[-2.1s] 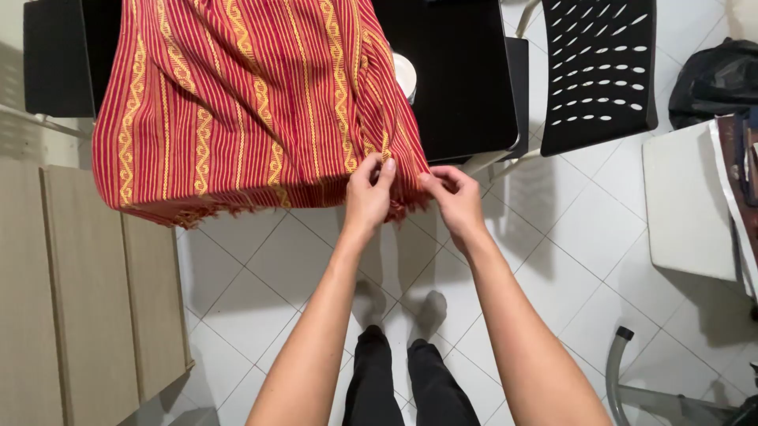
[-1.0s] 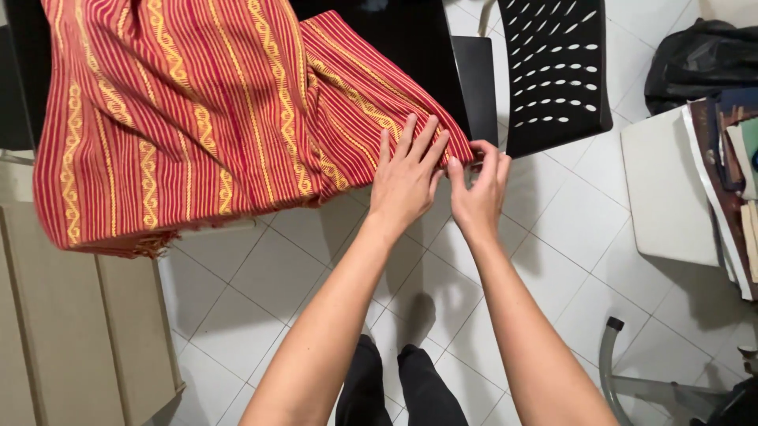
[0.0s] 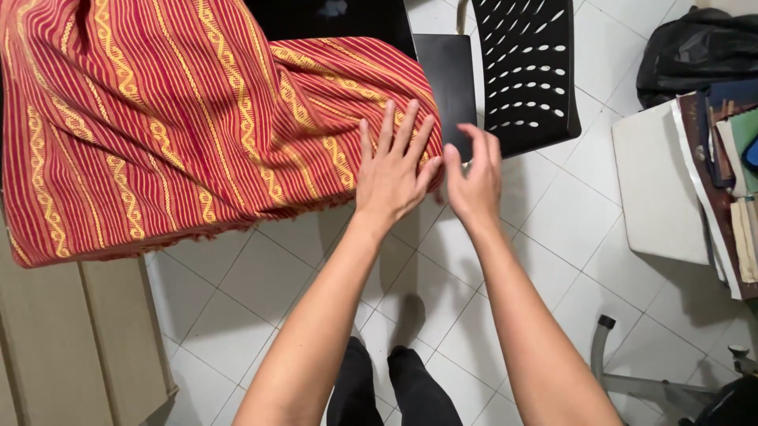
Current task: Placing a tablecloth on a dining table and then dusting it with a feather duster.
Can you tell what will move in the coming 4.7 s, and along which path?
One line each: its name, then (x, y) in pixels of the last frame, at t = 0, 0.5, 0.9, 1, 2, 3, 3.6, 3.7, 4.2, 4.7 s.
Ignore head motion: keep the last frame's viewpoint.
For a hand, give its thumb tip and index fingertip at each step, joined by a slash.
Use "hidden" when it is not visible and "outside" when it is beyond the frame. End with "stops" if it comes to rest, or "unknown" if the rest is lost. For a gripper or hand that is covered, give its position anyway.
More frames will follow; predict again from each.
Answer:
left hand: (438, 159)/(429, 115) (396, 145)/(401, 109) (400, 135)/(382, 92) (404, 138)/(385, 90) (405, 175)/(372, 122) outside outside outside outside outside
right hand: (451, 148)/(461, 127) (456, 135)/(457, 131) (465, 148)/(472, 143) (445, 139)/(449, 126) (421, 187)/(437, 151) outside outside outside outside outside

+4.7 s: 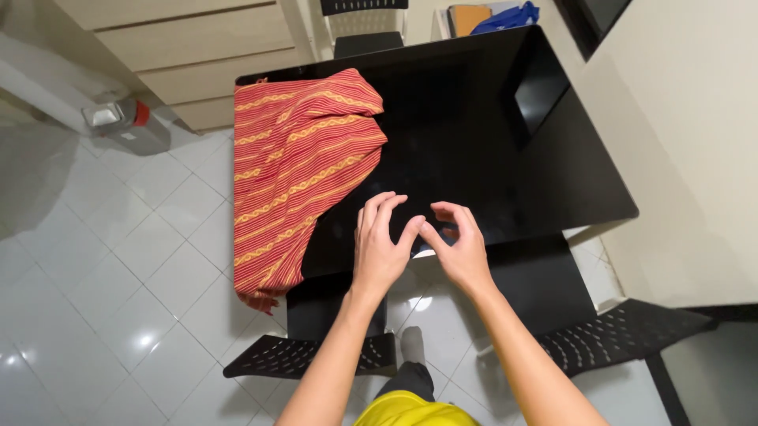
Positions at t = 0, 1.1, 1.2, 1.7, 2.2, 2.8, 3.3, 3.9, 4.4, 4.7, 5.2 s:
red and yellow striped tablecloth: (296, 166) (301, 149) (302, 152) (295, 150) (283, 144) (284, 150) (281, 149) (281, 142) (281, 146) (275, 139) (274, 138)
left hand: (421, 220)/(403, 198) (364, 140)/(348, 123) (361, 146)/(349, 131) (344, 125)/(331, 125) (302, 128)/(298, 125) (277, 125)/(276, 122) (300, 131)/(283, 138) (293, 135)/(285, 130) (332, 133)/(312, 121) (315, 120)/(308, 117) (296, 102)/(299, 107)
right hand: (421, 225)/(433, 207) (364, 127)/(371, 114) (363, 129)/(373, 111) (350, 127)/(347, 133) (333, 126)/(327, 120) (328, 150)/(328, 143) (331, 144)/(330, 130) (339, 130)/(337, 129) (337, 108)/(336, 113) (337, 88)/(333, 95) (333, 83)/(327, 68)

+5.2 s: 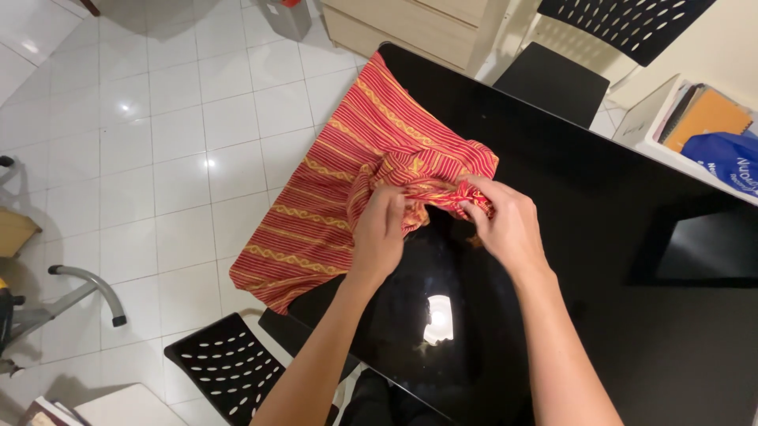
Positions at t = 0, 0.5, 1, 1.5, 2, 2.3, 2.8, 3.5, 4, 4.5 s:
red and yellow striped tablecloth: (361, 178) (360, 184) (357, 188) (357, 188) (356, 212) (370, 232) (347, 277) (381, 371) (436, 404) outside
left hand: (398, 196)/(401, 197) (437, 227)/(413, 200) (421, 221)/(418, 212) (401, 211)/(398, 209) (486, 209)/(488, 199) (510, 297)/(479, 247) (430, 305)/(446, 297) outside outside outside
right hand: (462, 203)/(469, 178) (439, 204)/(437, 199) (463, 201)/(461, 190) (471, 206)/(470, 191) (493, 218)/(495, 192) (512, 250)/(512, 238) (556, 364)/(532, 328) (551, 425)/(582, 425) outside outside

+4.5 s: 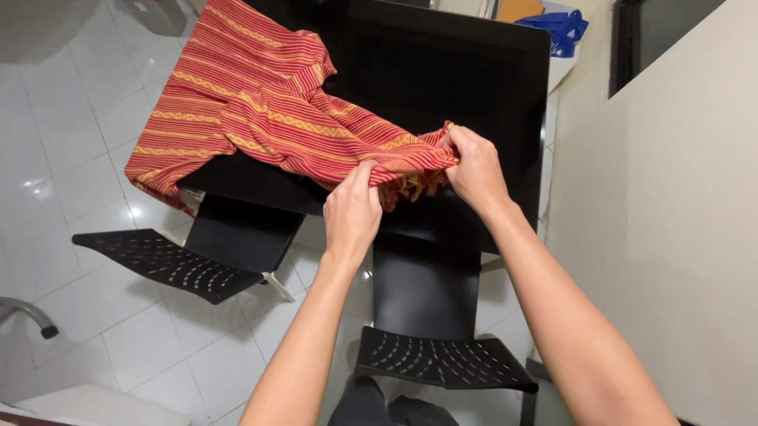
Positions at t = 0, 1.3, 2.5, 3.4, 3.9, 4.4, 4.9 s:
red and yellow striped tablecloth: (278, 118) (391, 129) (441, 118) (432, 159) (418, 158) (413, 169) (412, 173)
left hand: (370, 183)/(371, 163) (468, 176)/(455, 168) (535, 160)/(521, 171) (550, 196)/(544, 216) (529, 244)/(532, 253) (517, 275)/(522, 281) (520, 272)/(515, 280)
right hand: (441, 151)/(450, 149) (517, 137)/(526, 129) (524, 130)/(516, 126) (541, 189)/(534, 188) (534, 204)/(526, 201) (520, 218)/(503, 210) (502, 170)/(491, 153)

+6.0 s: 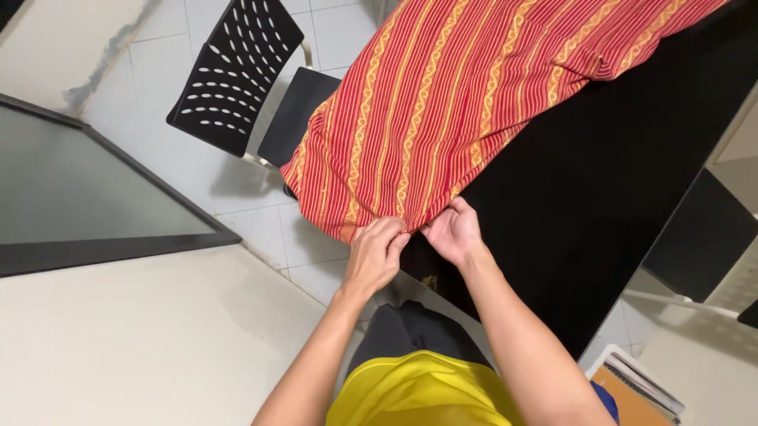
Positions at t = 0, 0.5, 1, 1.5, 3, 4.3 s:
red and yellow striped tablecloth: (450, 83) (450, 93) (470, 131) (504, 177) (507, 252) (508, 250)
left hand: (405, 235)/(401, 230) (388, 248)/(385, 245) (488, 300)/(472, 274) (527, 322)/(525, 311) (532, 369)/(527, 374) (523, 357)/(514, 347)
right hand: (449, 195)/(424, 186) (449, 212)/(445, 201) (512, 269)/(522, 274) (572, 287)/(579, 267) (576, 384)/(580, 377) (553, 387)/(582, 374)

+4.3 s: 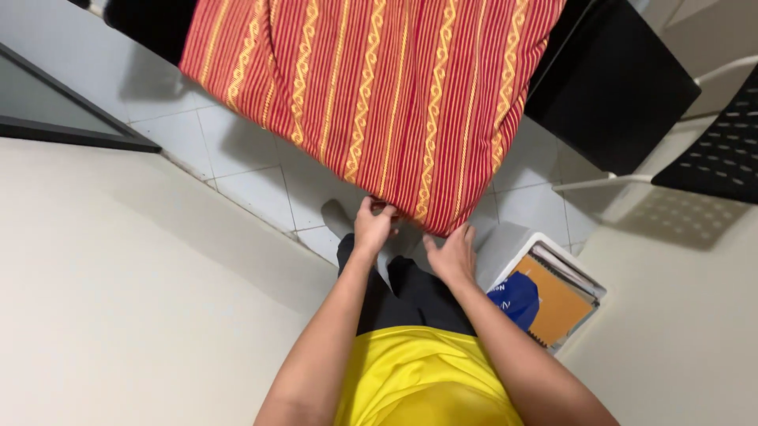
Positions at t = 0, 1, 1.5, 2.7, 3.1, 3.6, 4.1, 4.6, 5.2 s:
red and yellow striped tablecloth: (373, 83) outside outside outside outside outside outside outside outside
left hand: (392, 205)/(387, 199) (243, 98)/(227, 80) (176, 39)/(162, 35) (169, 2)/outside (210, 13)/outside (314, 37)/outside (351, 41)/(371, 11) (390, 82)/(420, 63) (389, 154)/(429, 140)
right hand: (427, 238)/(460, 224) (279, 112)/(284, 94) (198, 35)/(211, 17) (218, 2)/outside (259, 26)/outside (356, 28)/(375, 0) (391, 48)/(401, 38) (391, 79)/(422, 63) (390, 156)/(423, 149)

